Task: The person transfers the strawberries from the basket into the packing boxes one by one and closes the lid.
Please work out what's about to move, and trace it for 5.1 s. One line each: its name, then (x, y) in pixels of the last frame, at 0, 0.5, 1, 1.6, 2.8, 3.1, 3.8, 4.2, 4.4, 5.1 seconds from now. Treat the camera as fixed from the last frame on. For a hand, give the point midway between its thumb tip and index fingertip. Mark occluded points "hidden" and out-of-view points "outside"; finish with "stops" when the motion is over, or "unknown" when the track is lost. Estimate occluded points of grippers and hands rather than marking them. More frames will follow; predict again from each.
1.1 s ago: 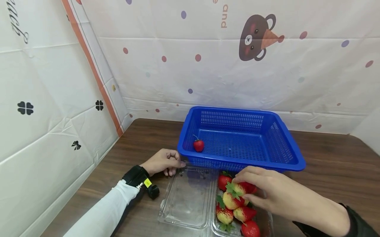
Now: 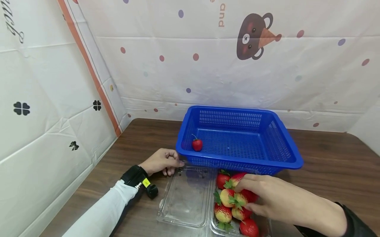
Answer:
red and yellow strawberry with green leaves: (245, 197) (246, 204) (247, 204) (249, 202) (252, 204) stops
right hand: (242, 204) (244, 211) (245, 210) (245, 210) (229, 184) (224, 174) (214, 151) (206, 147) (203, 146) (200, 146)

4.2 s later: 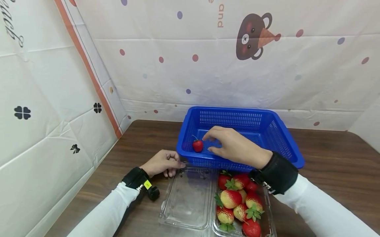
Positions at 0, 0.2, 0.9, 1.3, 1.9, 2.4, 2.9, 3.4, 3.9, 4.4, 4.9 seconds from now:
right hand: (207, 148) (204, 147) (200, 147) (198, 147) (197, 148) (196, 149) (196, 149) (197, 150) (199, 151) (203, 153) (204, 153)

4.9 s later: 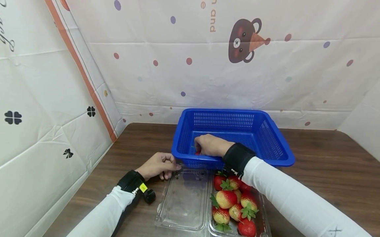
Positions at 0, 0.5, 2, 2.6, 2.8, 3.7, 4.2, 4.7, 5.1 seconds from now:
small red strawberry with stem: (198, 152) (198, 152) (200, 149) (202, 148) (204, 148) (209, 147) (211, 145) (214, 144) (219, 146)
right hand: (199, 154) (197, 153) (199, 152) (201, 151) (202, 151) (209, 149) (211, 148) (215, 146) (220, 148)

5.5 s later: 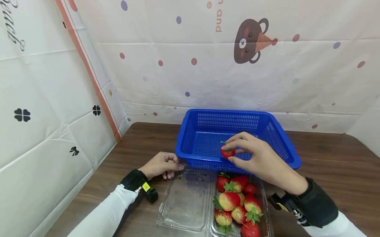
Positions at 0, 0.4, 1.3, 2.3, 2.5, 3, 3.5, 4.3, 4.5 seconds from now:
small red strawberry with stem: (228, 153) (233, 161) (239, 194) (240, 196) stops
right hand: (229, 157) (234, 169) (242, 198) (238, 202) (241, 200) (248, 189) (260, 180) (260, 183) (259, 184)

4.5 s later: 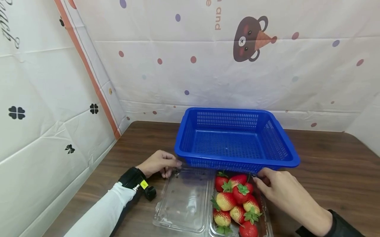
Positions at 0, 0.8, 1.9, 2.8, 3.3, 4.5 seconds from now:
clear plastic clamshell box: (210, 203) (211, 203) (213, 206) (212, 203) (210, 203) (228, 202)
left hand: (179, 168) (174, 162) (181, 169) (176, 161) (178, 164) (202, 181)

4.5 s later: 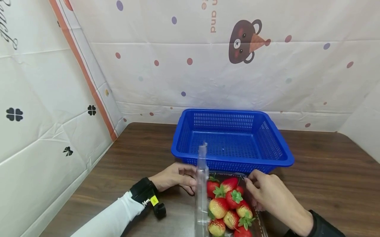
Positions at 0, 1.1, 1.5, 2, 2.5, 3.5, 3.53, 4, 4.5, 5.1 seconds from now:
red and yellow strawberry with green leaves: (244, 211) (244, 211) (244, 211) (244, 211) (238, 211) (234, 213) (234, 213) (232, 224) (228, 227) (238, 225)
small red strawberry with stem: (234, 199) (234, 199) (234, 199) (234, 199) (226, 199) (222, 200) (222, 200) (223, 207) (222, 209) (232, 205)
clear plastic clamshell box: (224, 201) (229, 206) (227, 206) (226, 207) (223, 208) (215, 208) (215, 208) (214, 211) (212, 211) (219, 208)
left hand: (199, 182) (201, 182) (200, 180) (201, 180) (202, 179) (204, 174) (205, 174) (206, 177) (208, 176) (202, 185)
right hand: (248, 186) (248, 181) (247, 179) (244, 181) (245, 186) (245, 184) (245, 184) (236, 187) (232, 186) (244, 187)

